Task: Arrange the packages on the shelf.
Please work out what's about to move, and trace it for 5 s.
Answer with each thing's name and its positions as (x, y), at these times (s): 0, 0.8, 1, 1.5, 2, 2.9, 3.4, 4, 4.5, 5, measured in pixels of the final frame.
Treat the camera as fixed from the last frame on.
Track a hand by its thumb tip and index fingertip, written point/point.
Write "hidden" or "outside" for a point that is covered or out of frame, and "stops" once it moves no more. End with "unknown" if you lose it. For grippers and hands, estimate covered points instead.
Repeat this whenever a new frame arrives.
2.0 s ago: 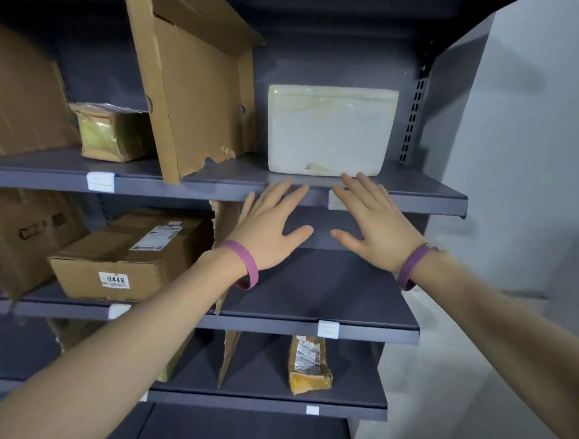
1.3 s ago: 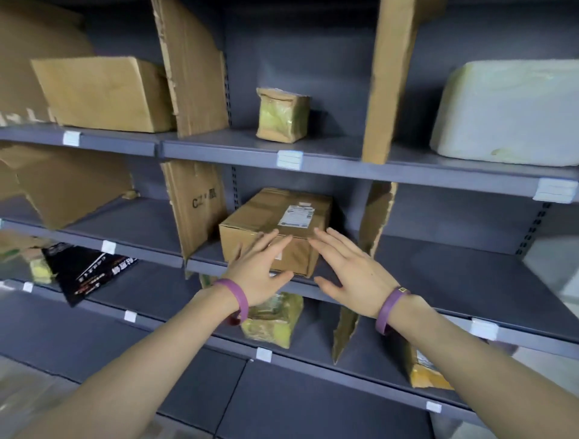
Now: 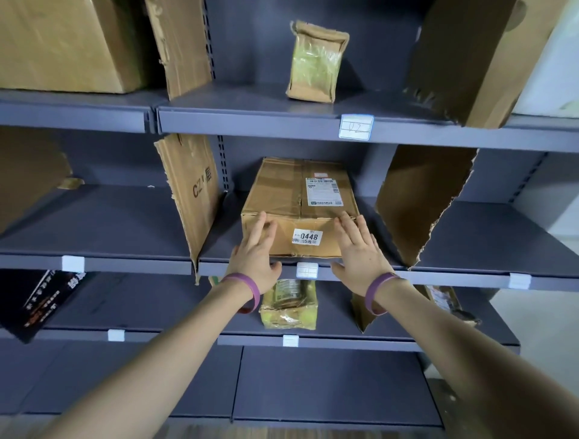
left hand: (278, 258)/(275, 217) (273, 334)/(273, 303) (278, 336)/(276, 303) (280, 317)/(279, 289) (290, 338)/(287, 304) (476, 349)/(466, 318) (462, 338)/(451, 305) (457, 323)/(448, 294) (414, 357)/(394, 322) (232, 402)/(214, 349)
right hand: (334, 258)/(336, 217) (314, 337)/(306, 304) (312, 331)/(306, 298) (307, 314)/(304, 284) (322, 337)/(316, 301) (495, 351)/(481, 315) (478, 342)/(467, 304) (474, 328)/(460, 298) (431, 348)/(421, 309) (254, 397)/(249, 337)

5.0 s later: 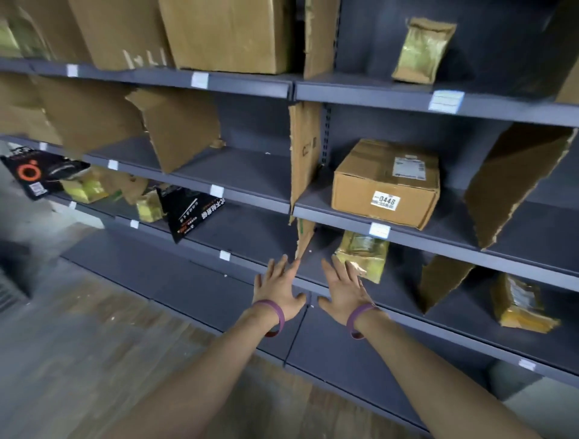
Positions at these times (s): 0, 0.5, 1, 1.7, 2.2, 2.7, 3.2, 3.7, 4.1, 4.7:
left hand: (303, 289)/(298, 254) (187, 238)/(179, 208) (112, 218)/(104, 194) (59, 204)/(65, 186) (99, 203)/(109, 189) (122, 211)/(135, 198) (136, 211)/(149, 196) (136, 209)/(149, 194) (106, 203)/(118, 188) (44, 194)/(56, 180)
right hand: (318, 295)/(323, 256) (203, 239)/(205, 206) (131, 224)/(130, 196) (82, 214)/(90, 191) (117, 216)/(131, 196) (129, 217)/(143, 199) (145, 213)/(155, 196) (145, 211)/(156, 194) (117, 209)/(130, 192) (53, 203)/(64, 184)

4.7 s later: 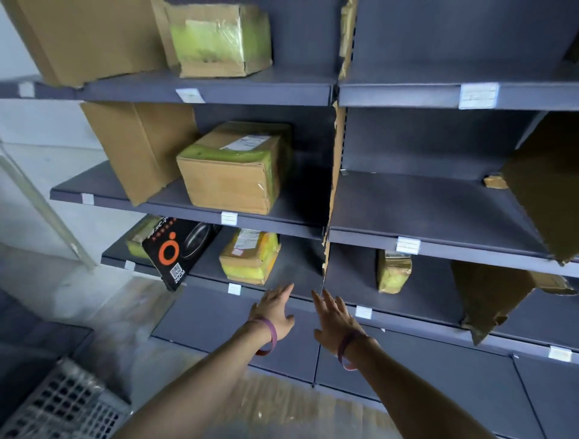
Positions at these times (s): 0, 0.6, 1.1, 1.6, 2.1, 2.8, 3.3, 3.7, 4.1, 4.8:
left hand: (292, 312)/(290, 280) (210, 279)/(217, 256) (225, 276)/(232, 252) (235, 264)/(239, 241) (224, 265)/(233, 242) (177, 207)/(183, 178) (172, 194)/(180, 162) (111, 233)/(116, 203) (60, 232)/(69, 208) (107, 256)/(121, 237)
right hand: (317, 326)/(313, 286) (239, 296)/(243, 267) (248, 280)/(249, 253) (255, 268)/(256, 245) (248, 268)/(252, 240) (219, 227)/(221, 189) (212, 212)/(210, 170) (149, 243)/(146, 209) (80, 243)/(80, 212) (120, 268)/(129, 245)

